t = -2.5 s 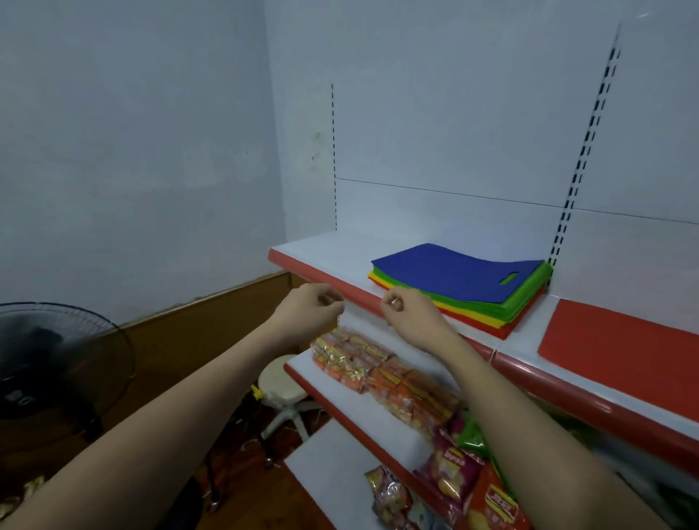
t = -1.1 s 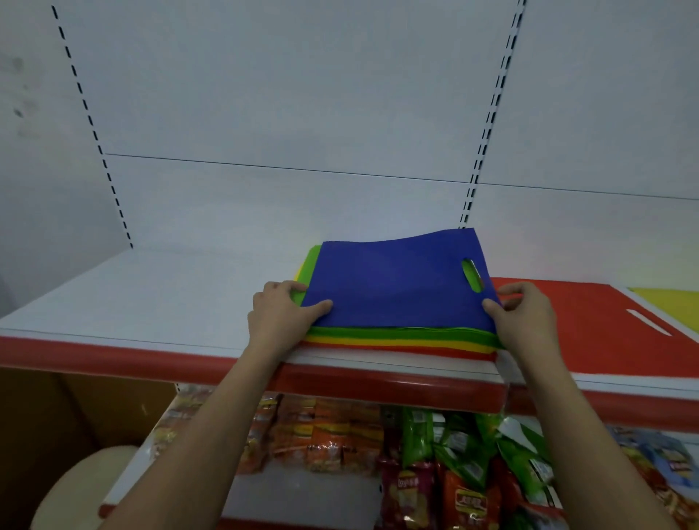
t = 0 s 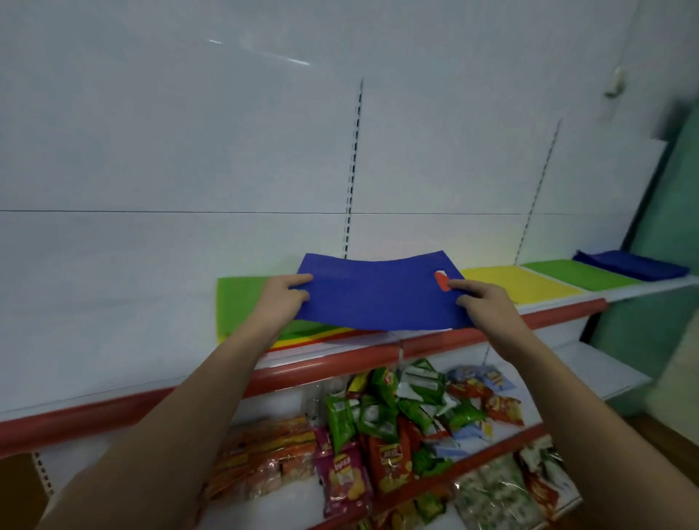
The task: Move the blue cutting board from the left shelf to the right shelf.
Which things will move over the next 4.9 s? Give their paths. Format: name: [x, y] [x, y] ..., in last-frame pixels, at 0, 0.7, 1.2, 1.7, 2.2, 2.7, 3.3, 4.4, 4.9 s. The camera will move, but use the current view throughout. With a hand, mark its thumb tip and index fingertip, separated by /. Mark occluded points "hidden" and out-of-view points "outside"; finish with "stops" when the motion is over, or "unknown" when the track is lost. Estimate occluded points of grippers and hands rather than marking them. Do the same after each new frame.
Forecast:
blue cutting board: [380, 294] [621, 337] outside outside outside outside [670, 256] [672, 259] [693, 258]
left hand: [306, 296]/[311, 275] [550, 340]/[538, 313] [677, 359]/[663, 334] outside outside outside [649, 264]/[631, 253] [634, 267]/[614, 259] [668, 279]/[659, 285]
right hand: [465, 299]/[447, 286] outside outside outside outside outside outside [669, 256]/[663, 254] [680, 271]/[676, 274]

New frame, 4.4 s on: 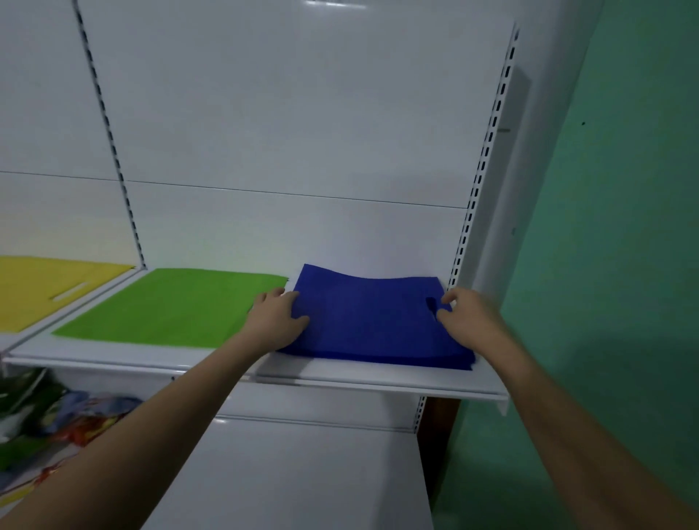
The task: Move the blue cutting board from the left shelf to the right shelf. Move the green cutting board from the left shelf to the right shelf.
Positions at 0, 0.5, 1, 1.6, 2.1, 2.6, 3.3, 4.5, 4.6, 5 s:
blue cutting board: [374, 316] [287, 311] stops
left hand: [306, 315]/[295, 290] [129, 352]/[117, 361] outside unknown
right hand: [439, 309]/[441, 303] [183, 341]/[190, 346] outside outside outside outside outside outside outside outside

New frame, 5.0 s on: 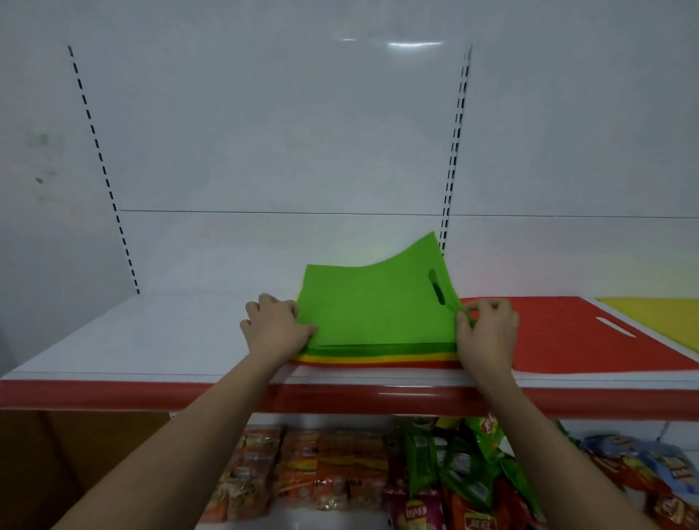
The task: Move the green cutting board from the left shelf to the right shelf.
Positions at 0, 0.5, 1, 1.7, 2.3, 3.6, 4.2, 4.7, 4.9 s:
green cutting board: [377, 305] [405, 298] [637, 394] outside outside outside outside outside outside
left hand: [314, 323]/[295, 316] [322, 335]/[314, 283] [500, 398]/[502, 353] outside outside outside outside outside outside
right hand: [465, 314]/[467, 312] [538, 328]/[513, 294] outside unknown

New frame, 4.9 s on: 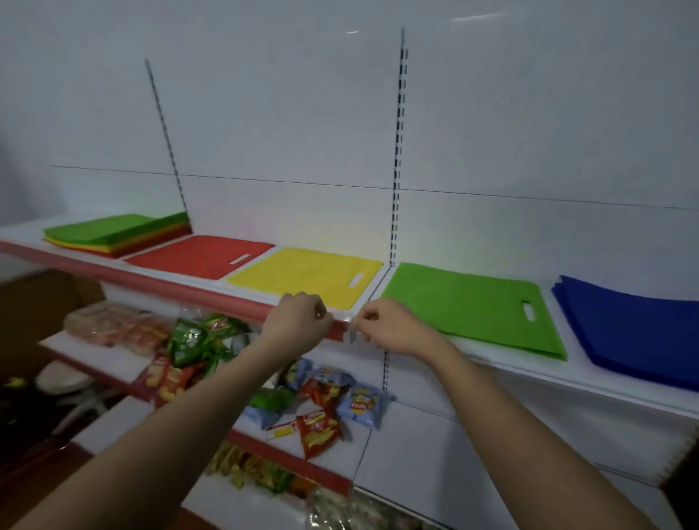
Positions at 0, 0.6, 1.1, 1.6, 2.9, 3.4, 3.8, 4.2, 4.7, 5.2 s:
green cutting board: [115, 227] [115, 227] [115, 227] [115, 227] [115, 227] [120, 231] [121, 228] [121, 227] [101, 212] [70, 246]
left hand: [331, 311]/[322, 319] [1, 371]/outside outside outside [42, 219]/[52, 215] [72, 229]/[79, 221] [68, 229]/[80, 224] [73, 231]/[77, 233] [45, 216]/[57, 199] [27, 247]/[53, 233]
right hand: [353, 318]/[360, 335] [71, 358]/[103, 370] outside outside [110, 227]/[119, 223] [117, 231]/[123, 228] [121, 233]/[124, 226] [121, 233]/[125, 226] [95, 222]/[98, 211] [25, 259]/[43, 241]

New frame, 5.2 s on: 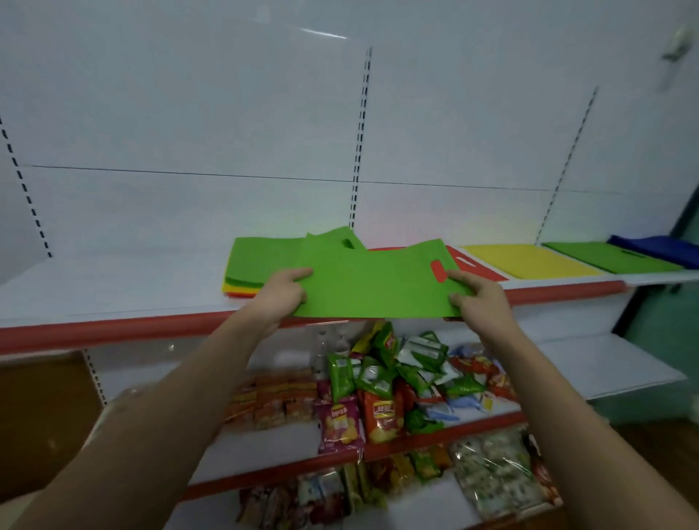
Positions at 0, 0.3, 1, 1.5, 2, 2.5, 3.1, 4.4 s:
green cutting board: [377, 282] [484, 299] outside outside outside [693, 258] [639, 252] outside
left hand: [299, 302]/[309, 274] [400, 316]/[407, 282] [657, 364]/[635, 329] [675, 329]/[662, 303] [671, 295]/[655, 274] [651, 271]/[626, 255] [607, 259]/[582, 250] [675, 292]/[665, 300]
right hand: [457, 298]/[447, 273] [589, 336]/[575, 301] outside outside outside outside [665, 257]/[655, 253] [674, 287]/[676, 294]

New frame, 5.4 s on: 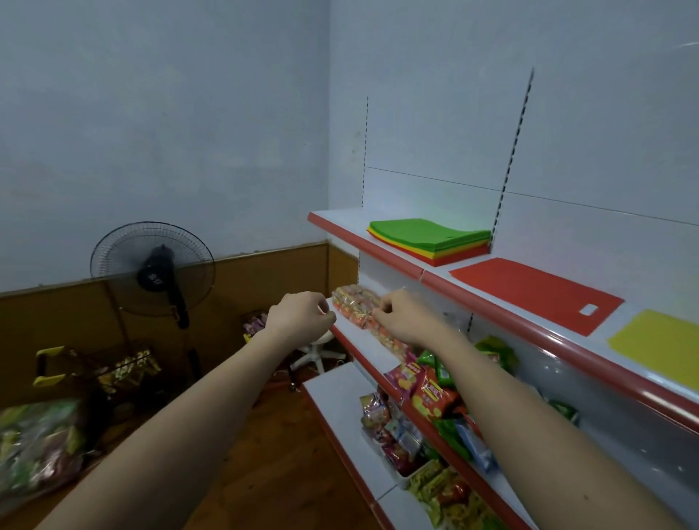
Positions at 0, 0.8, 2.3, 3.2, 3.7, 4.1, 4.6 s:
green cutting board: [427, 233] [427, 233] [419, 231] [414, 214] [404, 246] [435, 278] [533, 422]
left hand: [336, 309]/[328, 309] [335, 245]/[334, 249] [388, 229]/[388, 223] [383, 214]/[386, 207] [371, 243]/[386, 233] [394, 265]/[419, 252] [454, 357]/[496, 339]
right hand: [372, 310]/[386, 326] [373, 251]/[376, 262] [449, 243]/[451, 239] [444, 228]/[441, 222] [415, 257]/[432, 248] [430, 318]/[457, 303] outside

